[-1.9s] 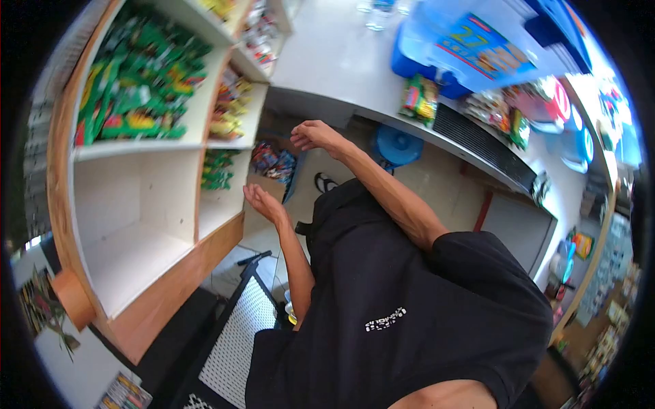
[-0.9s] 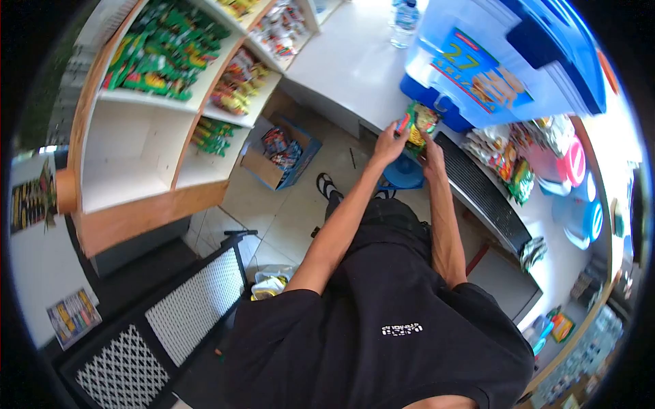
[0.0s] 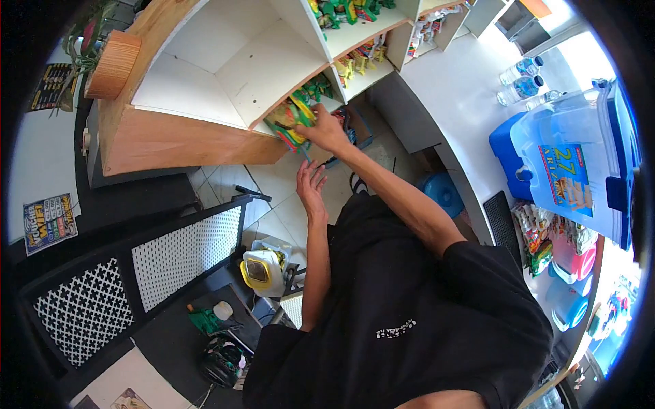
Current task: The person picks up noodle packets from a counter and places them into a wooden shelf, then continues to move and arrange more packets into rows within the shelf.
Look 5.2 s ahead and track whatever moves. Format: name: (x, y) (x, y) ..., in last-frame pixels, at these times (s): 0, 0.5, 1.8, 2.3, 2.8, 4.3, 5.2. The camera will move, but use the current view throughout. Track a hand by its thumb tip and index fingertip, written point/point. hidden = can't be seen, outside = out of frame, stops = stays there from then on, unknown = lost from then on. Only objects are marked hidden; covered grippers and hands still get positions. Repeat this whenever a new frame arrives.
pair of white and orange noodle packets: (533, 239) (533, 239) (533, 239) (533, 239) (533, 239) (518, 255) (491, 207)
left hand: (304, 170)/(306, 161) (291, 145)/(288, 135) (289, 94)/(283, 102) (284, 95)/(278, 100) (318, 117)/(301, 114) (520, 261)/(523, 242) (491, 215)/(476, 192)
right hand: (297, 128)/(314, 111) (277, 118)/(279, 107) (403, 146)/(405, 143) (417, 151)/(419, 147) (499, 216)/(490, 212) (518, 265)/(514, 256) (488, 231)/(506, 214)

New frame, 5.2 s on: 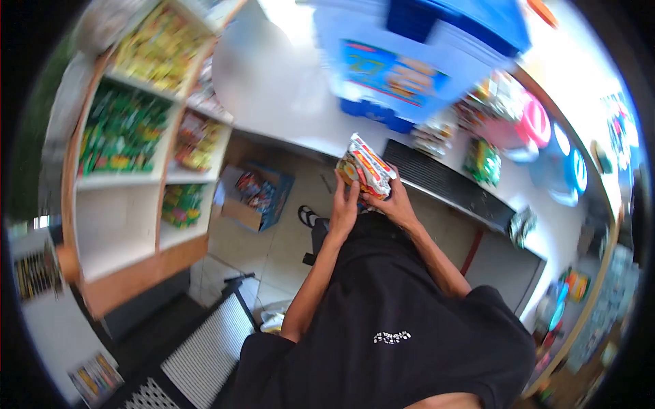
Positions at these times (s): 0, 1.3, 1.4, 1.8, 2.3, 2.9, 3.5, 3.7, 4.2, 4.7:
pair of white and orange noodle packets: (365, 169) (129, 186) (126, 186) (121, 182) (132, 208) stops
bunch of white noodle packets: (435, 133) (435, 133) (435, 133) (435, 133) (435, 133) (435, 133) (440, 120) (440, 123) (449, 150) (436, 158)
left hand: (355, 181)/(339, 170) (139, 206)/(127, 203) (136, 203)/(124, 201) (131, 197)/(119, 195) (146, 212)/(131, 213) (355, 172)/(360, 163) (424, 131)/(418, 129) (423, 131)/(421, 133) (432, 142)/(428, 144) (445, 159)/(431, 152)
right hand: (364, 197)/(382, 163) (155, 212)/(138, 200) (152, 209)/(136, 194) (148, 208)/(130, 192) (210, 205)/(203, 192) (440, 175)/(437, 173) (448, 124)/(445, 131) (452, 129)/(449, 134) (459, 165)/(456, 157) (448, 176)/(450, 159)

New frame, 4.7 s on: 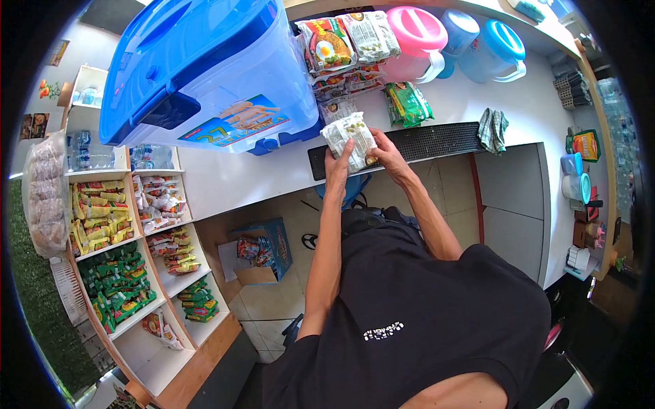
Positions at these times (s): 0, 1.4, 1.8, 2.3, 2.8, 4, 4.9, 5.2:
pair of white and orange noodle packets: (162, 329) (162, 329) (162, 329) (162, 329) (162, 329) (142, 327) (144, 316) (146, 316)
bunch of white noodle packets: (350, 141) (341, 125) stops
white noodle packet with egg picture: (326, 45) (326, 42) (328, 42) (353, 104) (266, 222) (161, 356) (154, 364) (156, 355)
white noodle packet: (370, 37) (371, 35) (378, 38) (406, 113) (282, 196) (157, 341) (154, 349) (157, 340)
left hand: (352, 141)/(343, 139) (323, 55)/(331, 62) (325, 56)/(325, 57) (351, 132)/(347, 129) (305, 236)/(296, 234) (169, 338)/(169, 350) (161, 349)/(160, 357) (159, 335)/(157, 348)
right hand: (368, 151)/(364, 132) (384, 48)/(383, 51) (397, 55)/(390, 47) (430, 127)/(418, 104) (303, 205)/(296, 185) (154, 341)/(130, 338) (155, 335)/(137, 314) (157, 337)/(144, 318)

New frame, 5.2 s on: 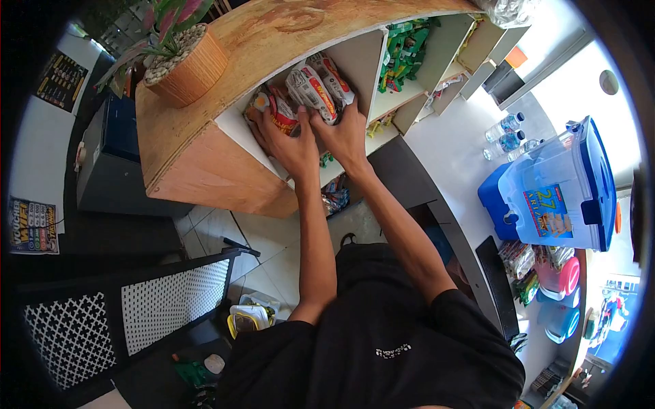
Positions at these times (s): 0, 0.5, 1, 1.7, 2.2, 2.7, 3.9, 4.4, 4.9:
pair of white and orange noodle packets: (320, 88) (316, 90) (319, 88) (310, 86) (311, 79) (314, 76) (317, 87) stops
white noodle packet: (283, 108) (287, 103) (291, 99) (280, 101) (288, 93) (290, 91) (291, 94) (289, 103) (289, 103)
left hand: (300, 113)/(263, 108) (276, 106)/(258, 102) (281, 112)/(261, 107) (278, 107)/(254, 101) (307, 101)/(260, 101) (305, 102)/(269, 97) (313, 117)/(267, 101) (317, 122)/(258, 116) (426, 229)/(424, 216)
right hand: (313, 113)/(340, 90) (313, 113)/(339, 93) (319, 121)/(356, 83) (304, 115)/(342, 83) (330, 107)/(345, 87) (333, 111)/(344, 95) (338, 128)/(345, 117) (361, 154)/(365, 139) (487, 272)/(480, 268)

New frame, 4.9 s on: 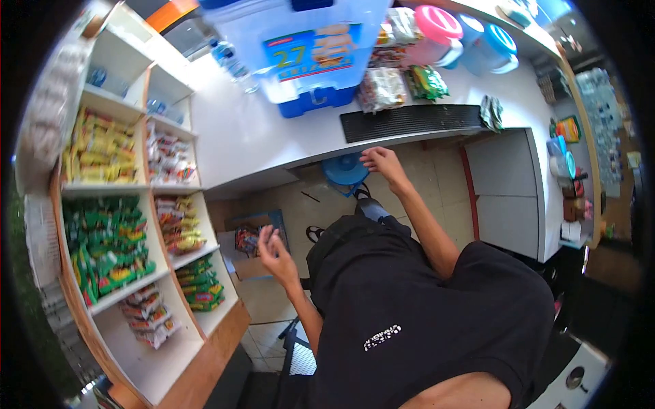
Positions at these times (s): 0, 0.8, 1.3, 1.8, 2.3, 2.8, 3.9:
bunch of white noodle packets: (383, 89) (382, 87) (376, 126) (276, 205) (187, 317) (151, 359) (145, 365)
left hand: (274, 235)/(265, 226) (380, 92)/(363, 91) (383, 137)/(359, 136) (218, 286)/(212, 278) (161, 326)/(156, 341) (163, 310)/(153, 316) (161, 358)/(146, 362)
right hand: (369, 151)/(363, 154) (397, 92)/(393, 96) (395, 122)/(386, 118) (283, 202)/(270, 189) (186, 319)/(169, 296) (150, 364)/(128, 343) (156, 338)/(135, 342)

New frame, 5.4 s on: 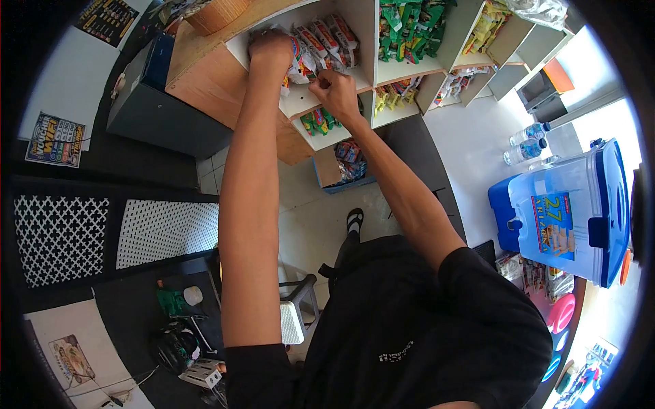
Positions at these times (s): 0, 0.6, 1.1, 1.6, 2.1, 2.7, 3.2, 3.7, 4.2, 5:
bunch of white noodle packets: (289, 63) (265, 47) (264, 48) (267, 47) (260, 51) (269, 47) (276, 44) (305, 78) stops
bunch of white noodle packets: (509, 268) (509, 268) (509, 268) (509, 268) (509, 268) (509, 268) (509, 268) (509, 268) (513, 269) (495, 277)
left hand: (279, 55)/(275, 41) (287, 63)/(279, 42) (293, 60)/(276, 32) (317, 67)/(277, 47) (314, 58)/(281, 38) (306, 60)/(292, 60) (308, 64)/(287, 61) (377, 132)/(363, 109) (505, 264)/(506, 253) (493, 276)/(487, 263)
right hand: (314, 84)/(320, 84) (315, 81)/(318, 78) (304, 25)/(296, 25) (270, 20)/(269, 22) (257, 37)/(258, 28) (258, 41)/(259, 25) (389, 159)/(385, 158) (495, 275)/(491, 271) (510, 276)/(509, 281) (492, 285)/(490, 285)

